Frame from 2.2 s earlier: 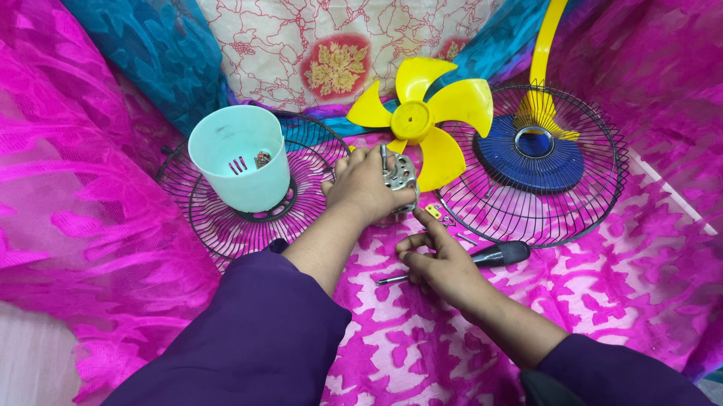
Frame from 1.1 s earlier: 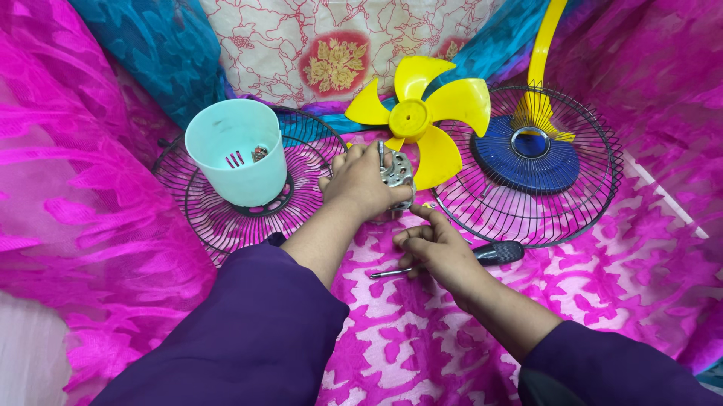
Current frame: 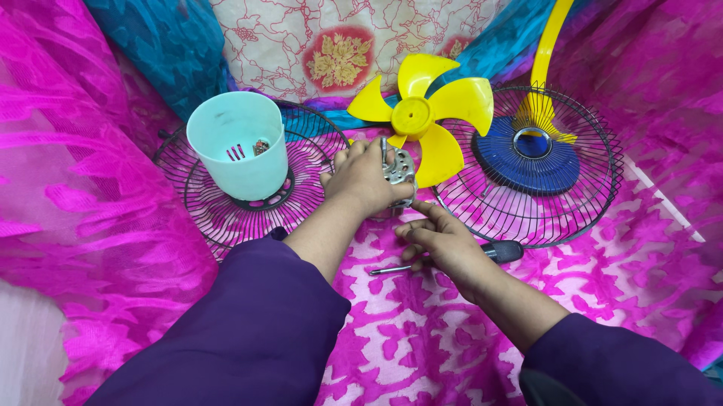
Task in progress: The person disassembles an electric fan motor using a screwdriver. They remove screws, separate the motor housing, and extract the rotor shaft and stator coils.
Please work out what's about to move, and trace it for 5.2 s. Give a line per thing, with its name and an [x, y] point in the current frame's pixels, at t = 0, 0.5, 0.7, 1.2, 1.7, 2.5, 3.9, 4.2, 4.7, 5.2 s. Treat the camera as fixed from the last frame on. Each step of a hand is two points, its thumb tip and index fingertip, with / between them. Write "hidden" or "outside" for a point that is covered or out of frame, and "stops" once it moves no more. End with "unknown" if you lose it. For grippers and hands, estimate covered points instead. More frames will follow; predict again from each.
perforated metal motor front cover: [394, 167] [395, 168] [396, 168] [396, 171] [398, 174] [400, 178] [402, 181] [408, 171] [395, 127] [329, 187]
left hand: [408, 195]/[385, 157] [409, 196]/[385, 157] [408, 195]/[386, 158] [409, 197]/[385, 161] [405, 213]/[383, 152] [407, 217]/[390, 157] [405, 221]/[385, 147] [410, 201]/[380, 131] [412, 136]/[358, 103] [312, 143]/[294, 167]
right hand: [408, 232]/[408, 207] [411, 230]/[409, 214] [407, 236]/[410, 206] [420, 210]/[406, 213] [412, 189]/[411, 205] [418, 194]/[415, 202] [450, 214]/[438, 202] [429, 235]/[427, 212] [422, 229]/[430, 186] [404, 219]/[401, 181]

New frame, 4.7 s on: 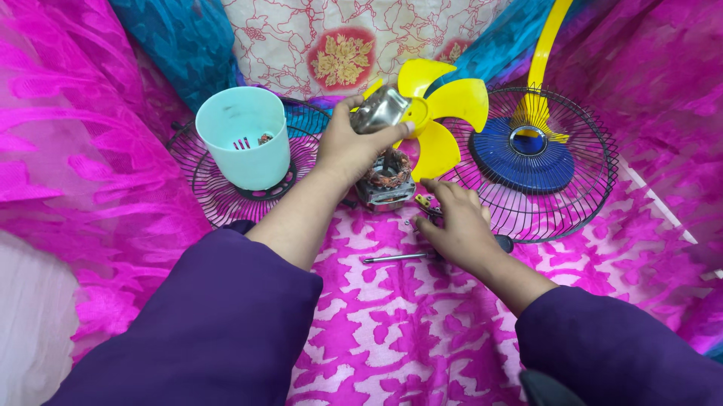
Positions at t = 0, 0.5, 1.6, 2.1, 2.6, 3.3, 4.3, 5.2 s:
perforated metal motor front cover: [380, 112] [322, 170] [298, 188] stops
stator with copper coils: [386, 178] [386, 179] [403, 137] [447, 161] [428, 209] [434, 216] [403, 226] [403, 226]
metal motor housing with rotor shaft: [384, 204] [384, 204] [382, 190] [386, 186] [382, 191] [334, 147] [382, 156] [407, 172]
left hand: [407, 130]/[358, 99] [312, 135]/[295, 160] [386, 229]/[360, 167] [381, 215]/[364, 184] [386, 211]/[368, 186] [294, 142]/[320, 140] [401, 187]/[356, 180] [414, 190]/[405, 156]
right hand: [417, 222]/[426, 181] [398, 210]/[396, 174] [406, 161]/[420, 148] [458, 154]/[458, 160] [418, 234]/[442, 211] [425, 239]/[449, 211] [425, 167]/[403, 163] [456, 163]/[411, 167]

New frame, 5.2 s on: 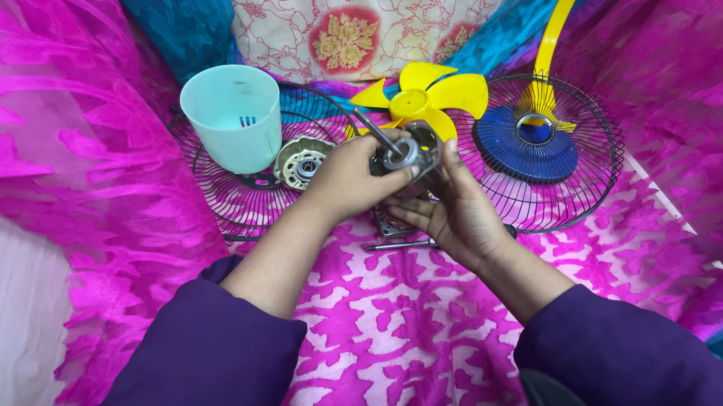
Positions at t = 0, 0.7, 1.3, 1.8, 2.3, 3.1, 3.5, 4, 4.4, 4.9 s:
metal motor housing with rotor shaft: [407, 156] [419, 137] [421, 136] [424, 119] [419, 129] [382, 136] [391, 137] [396, 140] [409, 138] [409, 138]
left hand: [414, 174]/[405, 139] [418, 133]/[397, 125] [416, 122]/[409, 112] [421, 130]/[414, 105] [413, 123]/[391, 143] [373, 112]/[402, 132] [386, 122]/[404, 148] [400, 125]/[411, 153] [379, 78]/[400, 121] [423, 144]/[392, 113]
right hand: [458, 147]/[411, 151] [436, 133]/[421, 124] [424, 144]/[430, 105] [446, 112]/[417, 97] [422, 153]/[430, 101] [431, 129]/[410, 105] [423, 132]/[402, 103] [424, 138]/[406, 113] [418, 142]/[420, 128] [426, 145]/[423, 124]

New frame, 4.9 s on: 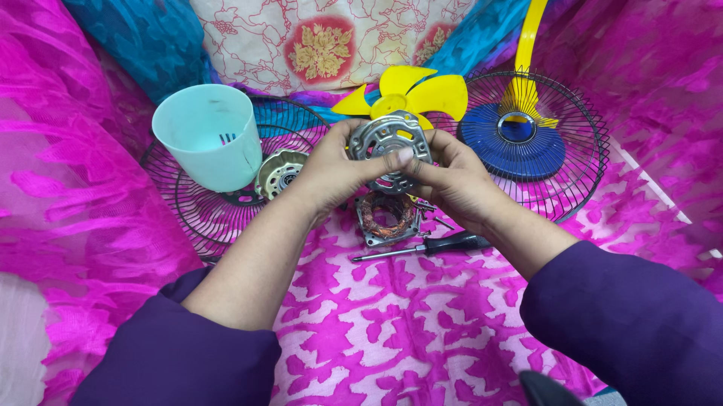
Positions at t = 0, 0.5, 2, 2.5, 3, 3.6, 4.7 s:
metal motor housing with rotor shaft: [390, 151] [394, 142] [387, 138] [399, 147] [403, 153] [404, 168] [422, 161]
left hand: [402, 157]/[372, 127] [411, 151]/[369, 116] [397, 156]/[385, 101] [408, 145]/[409, 109] [411, 137]/[388, 139] [423, 167]/[427, 130] [441, 185]/[444, 121]
right hand: [406, 157]/[403, 136] [407, 155]/[408, 131] [432, 119]/[389, 132] [412, 152]/[390, 166] [385, 170]/[384, 144] [409, 163]/[402, 197] [428, 163]/[413, 193]

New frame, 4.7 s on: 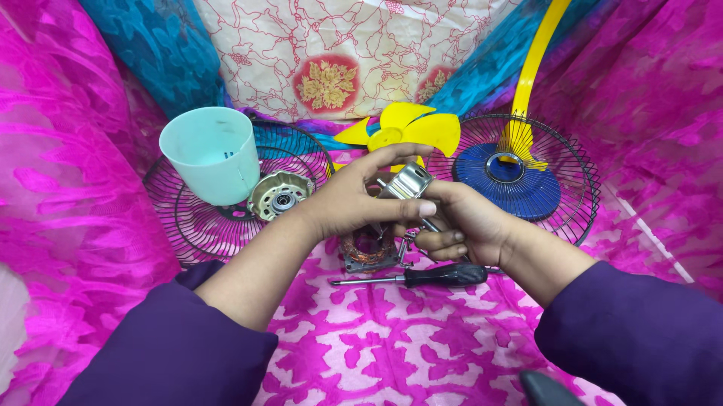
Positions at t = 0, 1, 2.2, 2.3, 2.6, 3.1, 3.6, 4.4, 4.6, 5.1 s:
metal motor housing with rotor shaft: [407, 189] [401, 174] [379, 158] [378, 159] [375, 156] [369, 138] [357, 134] [346, 150] [346, 154] [362, 170]
left hand: [421, 213]/[429, 154] [391, 210]/[381, 131] [389, 159]/[397, 144] [389, 156]/[399, 141] [376, 140]/[384, 144] [378, 153]/[359, 137] [325, 113]/[348, 130] [297, 122]/[344, 123] [300, 125]/[349, 128] [354, 129]/[366, 149]
right hand: [413, 193]/[399, 219] [406, 189]/[400, 190] [385, 159]/[383, 183] [388, 156]/[385, 183] [394, 147]/[392, 174] [395, 152]/[389, 174] [409, 124]/[403, 138] [367, 171]/[355, 151] [362, 174]/[356, 152] [368, 181]/[364, 165]

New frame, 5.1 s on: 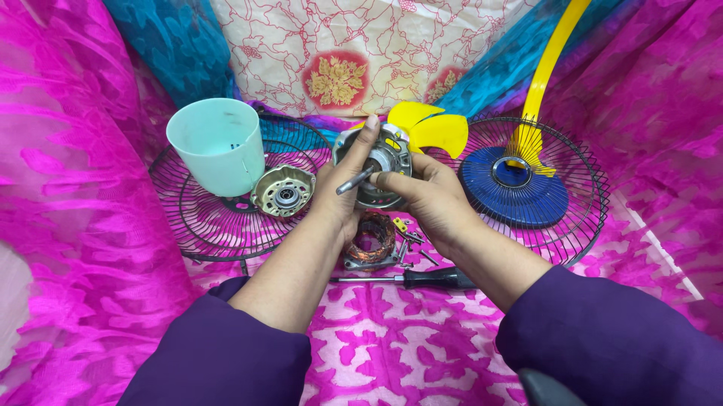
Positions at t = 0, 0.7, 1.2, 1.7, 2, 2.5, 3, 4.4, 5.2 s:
metal motor housing with rotor shaft: [374, 166] [379, 170] [395, 178] [388, 160] [398, 180] [398, 165] [389, 192] [404, 170] [404, 179]
left hand: [369, 124]/[378, 145] [376, 123]/[384, 146] [377, 157]/[381, 176] [390, 163]/[363, 149] [407, 214]/[399, 141] [418, 200]/[414, 126] [425, 137]/[405, 169] [442, 215]/[428, 124] [438, 216]/[425, 132]
right hand: [380, 177]/[376, 161] [397, 180]/[382, 163] [428, 149]/[410, 151] [413, 145]/[401, 192] [422, 164]/[428, 212] [423, 155]/[393, 223] [398, 208]/[403, 174] [414, 174]/[435, 204] [426, 183]/[426, 201]

